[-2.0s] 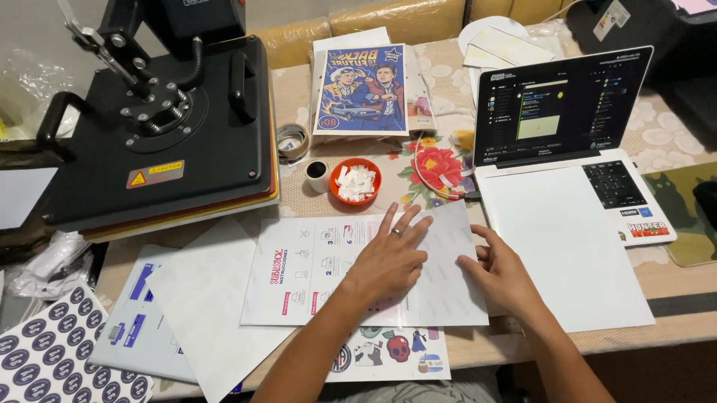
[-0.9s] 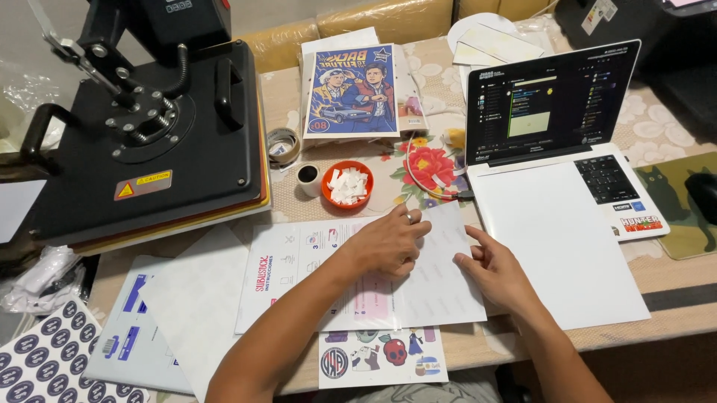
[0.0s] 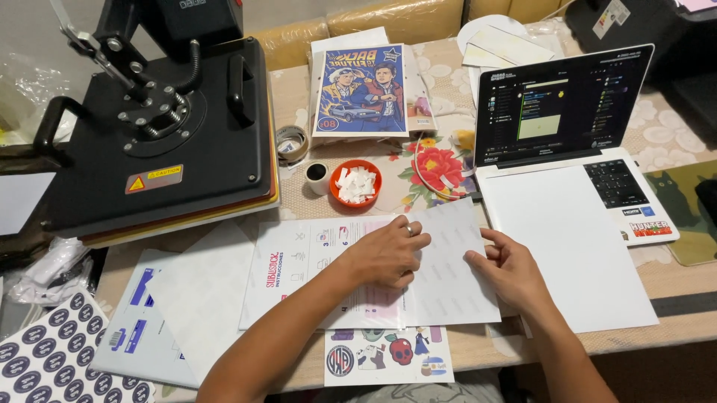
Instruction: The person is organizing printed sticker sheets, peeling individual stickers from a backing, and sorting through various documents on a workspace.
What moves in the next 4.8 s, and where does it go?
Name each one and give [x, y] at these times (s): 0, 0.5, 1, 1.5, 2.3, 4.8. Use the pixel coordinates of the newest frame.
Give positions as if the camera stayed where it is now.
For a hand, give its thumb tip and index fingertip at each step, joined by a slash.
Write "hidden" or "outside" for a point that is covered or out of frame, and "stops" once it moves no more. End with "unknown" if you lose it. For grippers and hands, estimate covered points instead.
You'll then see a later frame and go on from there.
glossy white sheet with watermarked back: [441, 265] [442, 265] [455, 261] [499, 260] [506, 241] [467, 271]
left hand: [410, 271]/[405, 269] [414, 263]/[410, 267] [405, 257]/[403, 258] [373, 234]/[388, 219] [373, 227]/[380, 213] unknown
right hand: [477, 258]/[483, 237] [477, 258]/[484, 237] [502, 251]/[510, 231] [580, 248]/[580, 239] [599, 226]/[597, 225] [548, 258]/[535, 254]

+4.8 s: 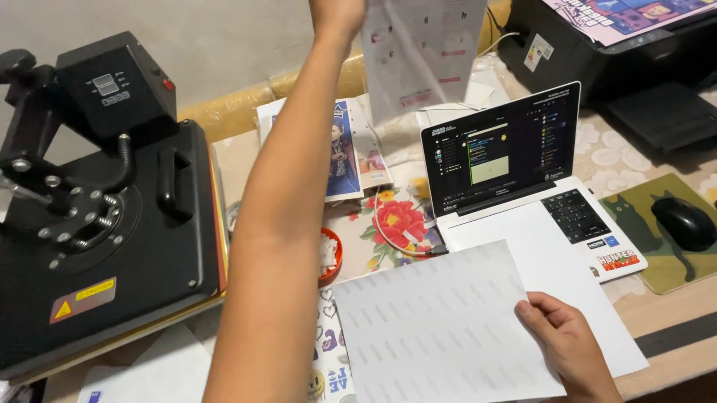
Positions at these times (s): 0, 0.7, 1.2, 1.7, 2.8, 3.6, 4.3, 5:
glossy white sheet with watermarked back: [443, 330] [442, 332] [489, 385] [428, 401] outside outside outside outside
printed sheet of colorful sticker designs: [330, 353] [330, 353] [330, 353] [330, 353] [375, 375] [428, 352] [424, 349] [419, 360]
right hand: [520, 307]/[507, 302] [518, 315]/[502, 307] [601, 363]/[580, 341] outside [410, 377]/[405, 339] [479, 339]/[472, 331] [479, 342]/[479, 320] outside/[355, 383]

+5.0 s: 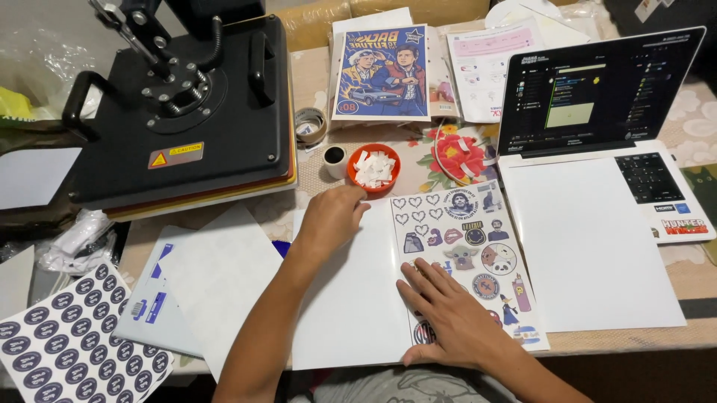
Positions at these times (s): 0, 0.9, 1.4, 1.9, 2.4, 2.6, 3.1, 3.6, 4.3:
glossy white sheet with watermarked back: [351, 284] [351, 284] [351, 284] [351, 284] [350, 281] [351, 282] [351, 281] [319, 290] [303, 302]
printed sheet of colorful sticker designs: [464, 266] [464, 266] [464, 266] [464, 266] [463, 267] [450, 270] [475, 266] [378, 270] [356, 288]
small white strip of tape: hidden [376, 165] [432, 256] [445, 274] [490, 253] [508, 245] [555, 223] hidden hidden
left hand: [365, 204]/[360, 201] [365, 166]/[371, 168] [423, 254]/[420, 248] [424, 292]/[419, 273] [312, 264]/[278, 255] [325, 260]/[284, 247] [337, 258]/[289, 241] [302, 232]/[292, 243] [332, 265]/[297, 253]
right hand: [400, 363]/[397, 280] [408, 338]/[406, 279] [440, 266]/[446, 255] [465, 288]/[455, 281] [508, 275]/[528, 249] [497, 281]/[534, 238] [521, 267]/[545, 212] [342, 311]/[354, 236] [385, 334]/[397, 270]

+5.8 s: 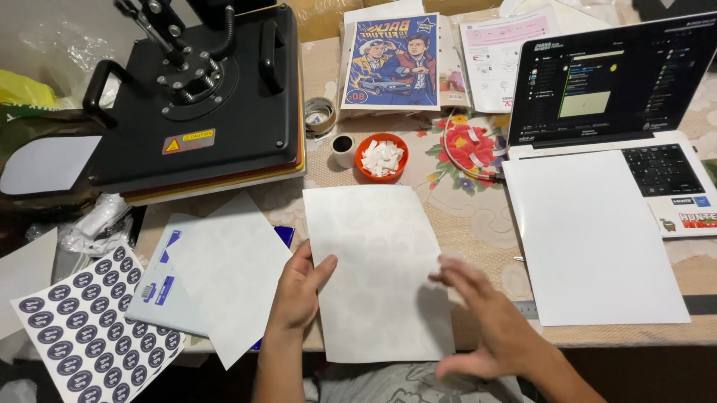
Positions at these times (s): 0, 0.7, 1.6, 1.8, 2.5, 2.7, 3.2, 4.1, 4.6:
printed sheet of colorful sticker designs: [379, 272] [411, 229] [403, 199] [411, 220] [424, 269] [435, 273] stops
small white strip of tape: hidden hidden hidden hidden hidden hidden [453, 205] [428, 245] [437, 244]
left hand: [333, 260]/[334, 236] [359, 255]/[349, 251] [364, 253]/[356, 242] [373, 263]/[362, 235] [368, 216]/[360, 201] [385, 214]/[375, 196] [386, 218]/[376, 193] [423, 243]/[428, 245] [430, 244]/[435, 248]
right hand: [433, 369]/[445, 269] [458, 229]/[486, 211] [462, 256]/[480, 216] [466, 266]/[487, 219] [461, 275]/[476, 233] [466, 268]/[488, 229] [456, 213]/[451, 205] [437, 246]/[436, 240] [429, 263]/[437, 245]

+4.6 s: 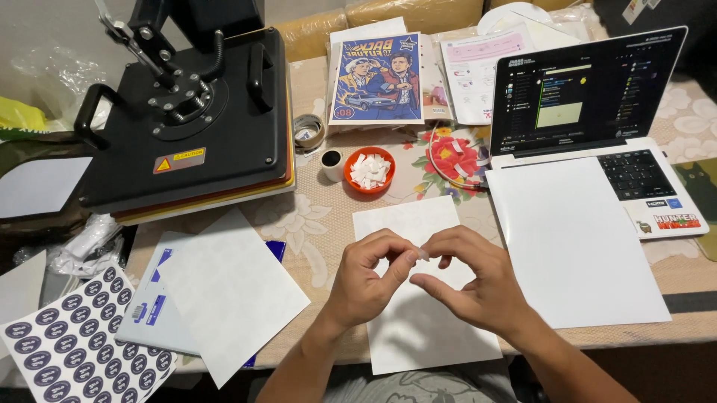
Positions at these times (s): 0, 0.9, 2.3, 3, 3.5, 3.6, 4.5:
printed sheet of colorful sticker designs: [426, 283] [426, 283] [426, 283] [416, 286] [425, 229] [423, 226] [430, 213]
small white strip of tape: [422, 254] [438, 253] [424, 299] [428, 304] [470, 275] [454, 281] [448, 267]
left hand: [416, 254]/[421, 258] [310, 212]/[312, 212] [407, 201]/[389, 206] [378, 228]/[361, 213] [360, 203]/[339, 199] [358, 216]/[337, 214] [379, 220]/[385, 196]
right hand: [416, 273]/[422, 255] [449, 259]/[445, 249] [435, 299]/[439, 277] [440, 306]/[437, 281] [481, 279]/[479, 219] [475, 286]/[474, 226] [456, 271]/[451, 239]

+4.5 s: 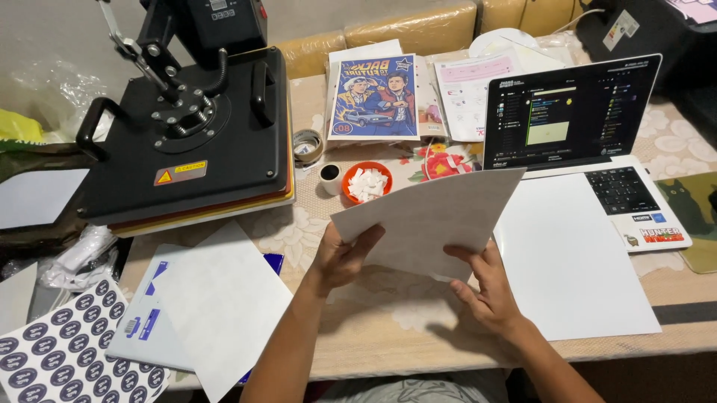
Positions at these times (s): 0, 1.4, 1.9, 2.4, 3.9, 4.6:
printed sheet of colorful sticker designs: [428, 224] [443, 241] [445, 237] [445, 241] [447, 251] [447, 250]
small white strip of tape: [445, 278] [460, 196] [467, 192] [466, 180] [469, 194] [463, 192]
left hand: [378, 231]/[384, 207] [399, 243]/[405, 244] [404, 237]/[398, 249] [411, 239]/[390, 262] [417, 251]/[422, 257] [418, 251]/[403, 273]
right hand: [453, 282]/[447, 250] [483, 194]/[453, 178] [486, 196]/[456, 175] [471, 200]/[470, 180] [475, 208]/[464, 177] [468, 198]/[458, 193]

